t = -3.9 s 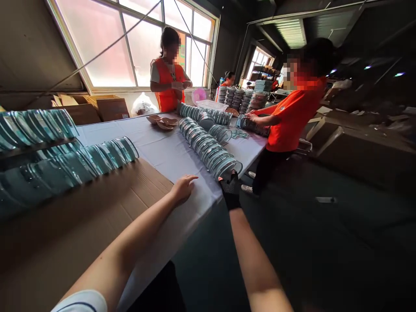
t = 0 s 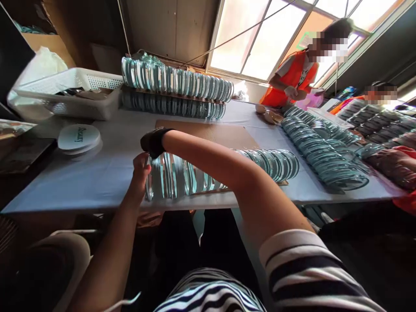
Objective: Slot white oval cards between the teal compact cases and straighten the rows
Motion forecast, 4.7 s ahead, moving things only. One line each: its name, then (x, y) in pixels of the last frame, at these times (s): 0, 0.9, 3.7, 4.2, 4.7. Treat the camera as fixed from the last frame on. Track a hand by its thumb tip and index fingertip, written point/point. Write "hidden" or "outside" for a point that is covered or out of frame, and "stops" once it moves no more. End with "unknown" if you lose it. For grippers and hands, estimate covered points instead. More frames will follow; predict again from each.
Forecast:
row of teal compact cases: (220, 172) (227, 170) (235, 170) (230, 168) (229, 168)
left hand: (151, 163)/(149, 154) (149, 159)/(147, 152) (156, 157)/(162, 145) (169, 158)/(172, 151) (169, 156)/(172, 152)
right hand: (143, 138)/(140, 143) (160, 202)/(160, 198) unknown

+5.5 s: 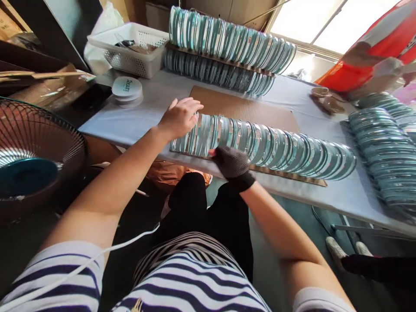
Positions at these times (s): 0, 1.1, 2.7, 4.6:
left hand: (199, 113)/(207, 107) (218, 121)/(220, 119) (219, 119)/(225, 114) (236, 127)/(238, 122)
right hand: (214, 147)/(214, 148) (219, 117)/(224, 120) (230, 150)/(231, 150) (242, 118)/(249, 119)

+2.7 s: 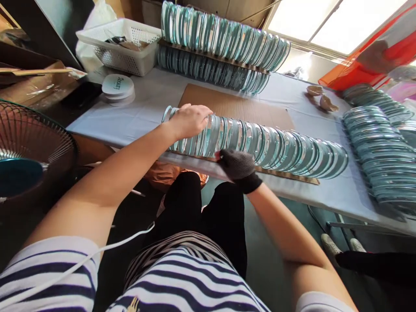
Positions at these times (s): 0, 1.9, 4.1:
row of teal compact cases: (254, 144) (246, 141) (237, 134)
brown cardboard sheet: (239, 119) (239, 119) (228, 114)
left hand: (208, 118)/(215, 113) (226, 126)/(229, 121) (155, 131)/(155, 129)
right hand: (221, 149)/(223, 149) (234, 116)/(241, 117) (317, 163)/(315, 166)

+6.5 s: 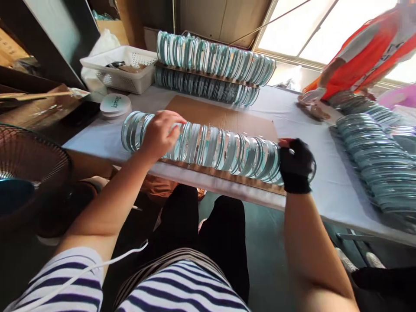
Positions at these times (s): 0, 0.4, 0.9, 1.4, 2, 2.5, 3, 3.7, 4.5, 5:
row of teal compact cases: (216, 148) (213, 148) (206, 148) (211, 148) (207, 146) (209, 148) (201, 146) (206, 150) (195, 145) (197, 144)
left hand: (175, 128)/(182, 126) (206, 130)/(207, 131) (206, 129)/(206, 130) (206, 129)/(206, 128) (205, 130)/(207, 130) (205, 129)/(208, 126) (224, 141)/(227, 133) (222, 141)/(226, 135) (243, 151)/(245, 139) (243, 149)/(244, 139)

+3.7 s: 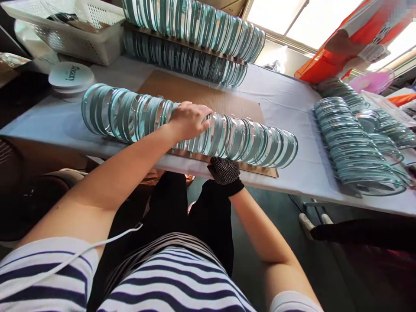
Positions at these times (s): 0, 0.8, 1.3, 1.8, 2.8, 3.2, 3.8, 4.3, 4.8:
row of teal compact cases: (192, 132) (179, 127) (182, 126) (188, 130) (182, 125) (183, 127) (187, 128) (188, 128) (183, 125)
left hand: (209, 121)/(213, 114) (231, 132)/(234, 118) (231, 130)/(232, 119) (234, 130)/(237, 117) (250, 141)/(251, 124) (250, 141)/(252, 122) (264, 148)/(265, 127) stops
right hand: (209, 162)/(209, 162) (235, 119)/(230, 120) (239, 138)/(240, 142) (237, 157)/(235, 155) (256, 149)/(253, 151) (245, 167)/(243, 166) (267, 129)/(263, 128) (269, 164)/(267, 167) (257, 175)/(255, 172)

